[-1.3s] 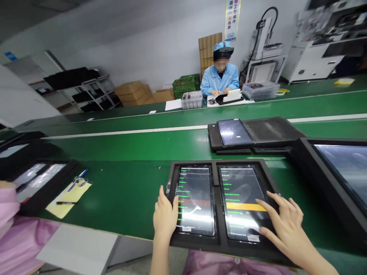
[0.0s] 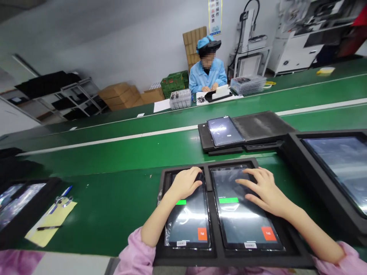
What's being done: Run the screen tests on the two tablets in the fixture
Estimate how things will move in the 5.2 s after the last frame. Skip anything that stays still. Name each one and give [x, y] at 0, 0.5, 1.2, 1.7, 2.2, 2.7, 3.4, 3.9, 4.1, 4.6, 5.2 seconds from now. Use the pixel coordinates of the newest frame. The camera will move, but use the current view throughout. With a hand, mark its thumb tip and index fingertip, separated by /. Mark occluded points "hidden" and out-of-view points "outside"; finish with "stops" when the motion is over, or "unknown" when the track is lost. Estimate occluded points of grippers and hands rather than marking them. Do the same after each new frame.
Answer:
left hand: [201, 181]/[202, 173] [199, 183]/[198, 180] [190, 176]/[192, 177] [199, 167]/[202, 171] [197, 168]/[200, 174] [193, 174]/[196, 171] [193, 174]/[194, 167] [194, 167]/[195, 170] [197, 191]/[197, 172] [198, 191]/[199, 172] [191, 180]/[196, 171]
right hand: [243, 195]/[235, 184] [240, 175]/[237, 177] [244, 169]/[237, 173] [246, 163]/[243, 167] [243, 161]/[245, 169] [239, 162]/[246, 167] [232, 169]/[240, 160] [241, 168]/[243, 165] [246, 177]/[243, 168] [255, 200]/[247, 195] [259, 200]/[247, 201]

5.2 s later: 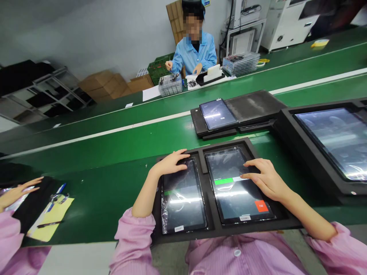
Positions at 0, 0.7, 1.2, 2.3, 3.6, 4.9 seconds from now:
left hand: [185, 166]/[190, 157] [164, 180]/[168, 154] [188, 179]/[197, 157] [197, 171]/[197, 158] [199, 172]/[198, 159] [200, 170]/[197, 165]
right hand: [251, 176]/[240, 179] [245, 198]/[225, 197] [230, 186]/[227, 190] [258, 167]/[251, 165] [259, 166]/[251, 163] unknown

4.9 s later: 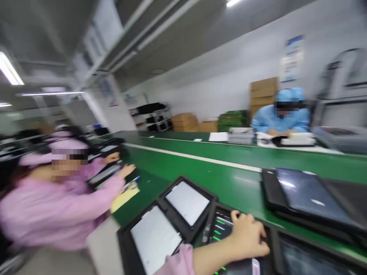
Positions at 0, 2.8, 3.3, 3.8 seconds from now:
black foam tray with two tablets: [169, 222] [169, 222] [169, 222] outside

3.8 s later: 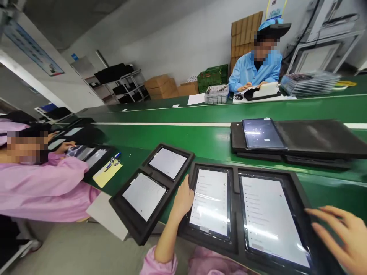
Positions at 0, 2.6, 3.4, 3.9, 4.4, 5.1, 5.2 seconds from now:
black foam tray with two tablets: [236, 212] [234, 201] stops
left hand: [189, 191]/[187, 177] [193, 187]/[186, 173] [204, 197]/[199, 184] [236, 211]/[234, 194] [227, 199]/[230, 187] [226, 180]/[228, 174] [229, 182]/[229, 173]

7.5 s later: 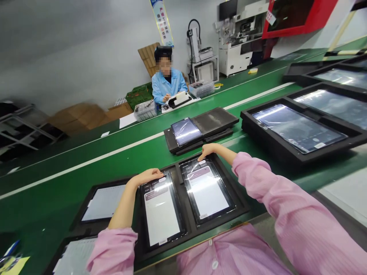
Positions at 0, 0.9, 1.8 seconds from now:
left hand: [166, 174]/[157, 177] [163, 186]/[163, 178] [173, 222]/[169, 205]
right hand: [199, 160]/[205, 157] [208, 175]/[204, 159] [217, 190]/[214, 187]

